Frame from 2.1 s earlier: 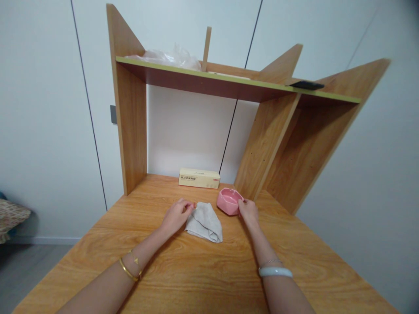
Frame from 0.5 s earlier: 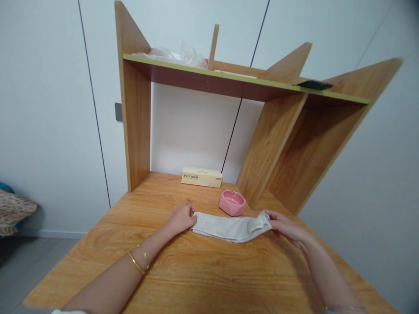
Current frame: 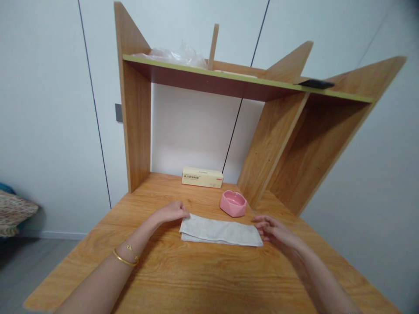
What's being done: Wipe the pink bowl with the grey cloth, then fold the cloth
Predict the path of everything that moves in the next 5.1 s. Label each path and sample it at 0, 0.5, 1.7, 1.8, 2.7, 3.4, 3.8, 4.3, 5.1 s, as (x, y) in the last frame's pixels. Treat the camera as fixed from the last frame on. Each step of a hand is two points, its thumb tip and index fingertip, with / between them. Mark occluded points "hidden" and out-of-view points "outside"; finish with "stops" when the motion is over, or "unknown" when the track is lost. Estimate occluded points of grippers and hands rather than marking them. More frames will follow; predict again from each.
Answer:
grey cloth: (221, 232) (226, 233) (197, 229) (195, 228) (232, 224) (241, 227) stops
left hand: (185, 216)/(183, 218) (209, 229)/(216, 229) (177, 196)/(182, 196) (179, 198)/(184, 201) (188, 209)/(190, 218) (187, 210)/(189, 219) (187, 210)/(189, 219) (187, 208)/(188, 214) (190, 216)/(192, 220)

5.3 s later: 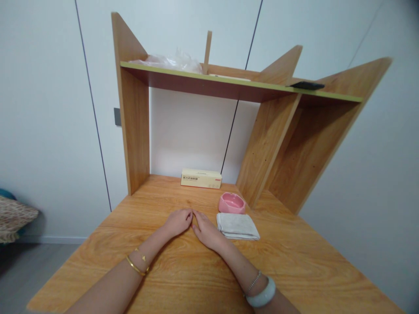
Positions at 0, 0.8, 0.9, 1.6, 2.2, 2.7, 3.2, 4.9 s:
pink bowl: (232, 203) (232, 203) (232, 203) (232, 203) (232, 203) (232, 203) (232, 203) (172, 199)
left hand: (189, 218)/(191, 222) (190, 217)/(192, 222) (190, 217)/(192, 221) (190, 217)/(192, 222) (190, 218)/(192, 221) (190, 218)/(192, 221) (190, 217)/(193, 221) (201, 236)/(209, 237)
right hand: (194, 227)/(189, 211) (194, 227)/(189, 213) (194, 227)/(188, 213) (194, 227)/(189, 213) (195, 227)/(189, 213) (194, 227)/(189, 213) (194, 227)/(189, 213) (172, 210)/(173, 210)

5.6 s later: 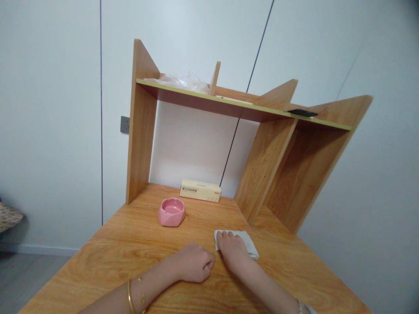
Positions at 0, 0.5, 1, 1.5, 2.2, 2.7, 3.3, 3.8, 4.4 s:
grey cloth: (238, 242) (172, 230) (166, 238) stops
right hand: (226, 241)/(219, 239) (164, 240)/(157, 233) (178, 224)/(178, 224) (205, 229)/(203, 219) stops

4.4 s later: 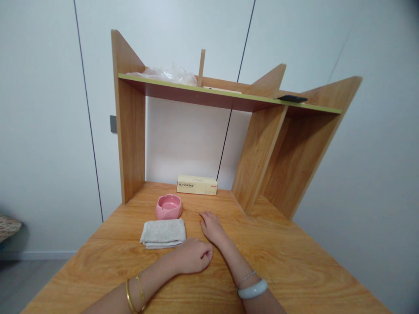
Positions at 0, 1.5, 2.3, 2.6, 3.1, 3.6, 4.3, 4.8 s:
pink bowl: (169, 207) (171, 208) (188, 221) (191, 218) (197, 218) (198, 220) stops
grey cloth: (163, 233) (216, 218) (194, 211) (199, 216) (206, 222) (206, 216) (207, 220) (208, 222)
left hand: (205, 258)/(208, 266) (168, 205)/(164, 202) (185, 211)/(186, 203) (188, 216)/(189, 201) (198, 221)/(195, 203) (197, 226)/(198, 206) (199, 226)/(199, 207) (201, 229)/(200, 206)
right hand: (202, 221)/(199, 213) (219, 210)/(220, 214) (198, 211)/(196, 211) (201, 213)/(202, 206) (203, 218)/(219, 203) (206, 212)/(215, 193) (207, 215)/(217, 195) (208, 216)/(215, 198)

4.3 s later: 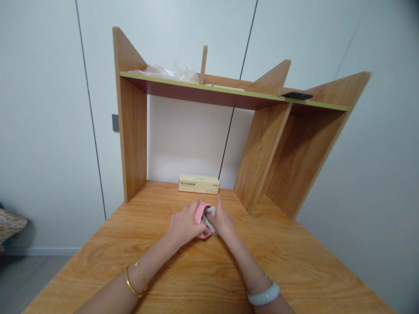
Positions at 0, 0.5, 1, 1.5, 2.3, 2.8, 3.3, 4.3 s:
pink bowl: (203, 219) (203, 220) (203, 220) (204, 221) (202, 212) (204, 216) (204, 216) (201, 209)
left hand: (201, 225)/(201, 205) (203, 227)/(202, 205) (202, 228)/(202, 206) (202, 229)/(203, 205) (204, 225)/(197, 198) (207, 228)/(201, 201) (205, 226)/(200, 201) (199, 221)/(192, 193)

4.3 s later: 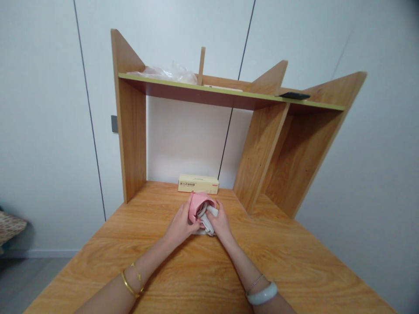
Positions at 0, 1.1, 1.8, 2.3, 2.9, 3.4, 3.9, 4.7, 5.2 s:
left hand: (198, 220)/(191, 193) (201, 222)/(192, 197) (201, 226)/(196, 199) (200, 224)/(194, 197) (200, 222)/(189, 197) (196, 222)/(192, 198) (198, 225)/(196, 200) (196, 224)/(193, 203) (198, 227)/(196, 201)

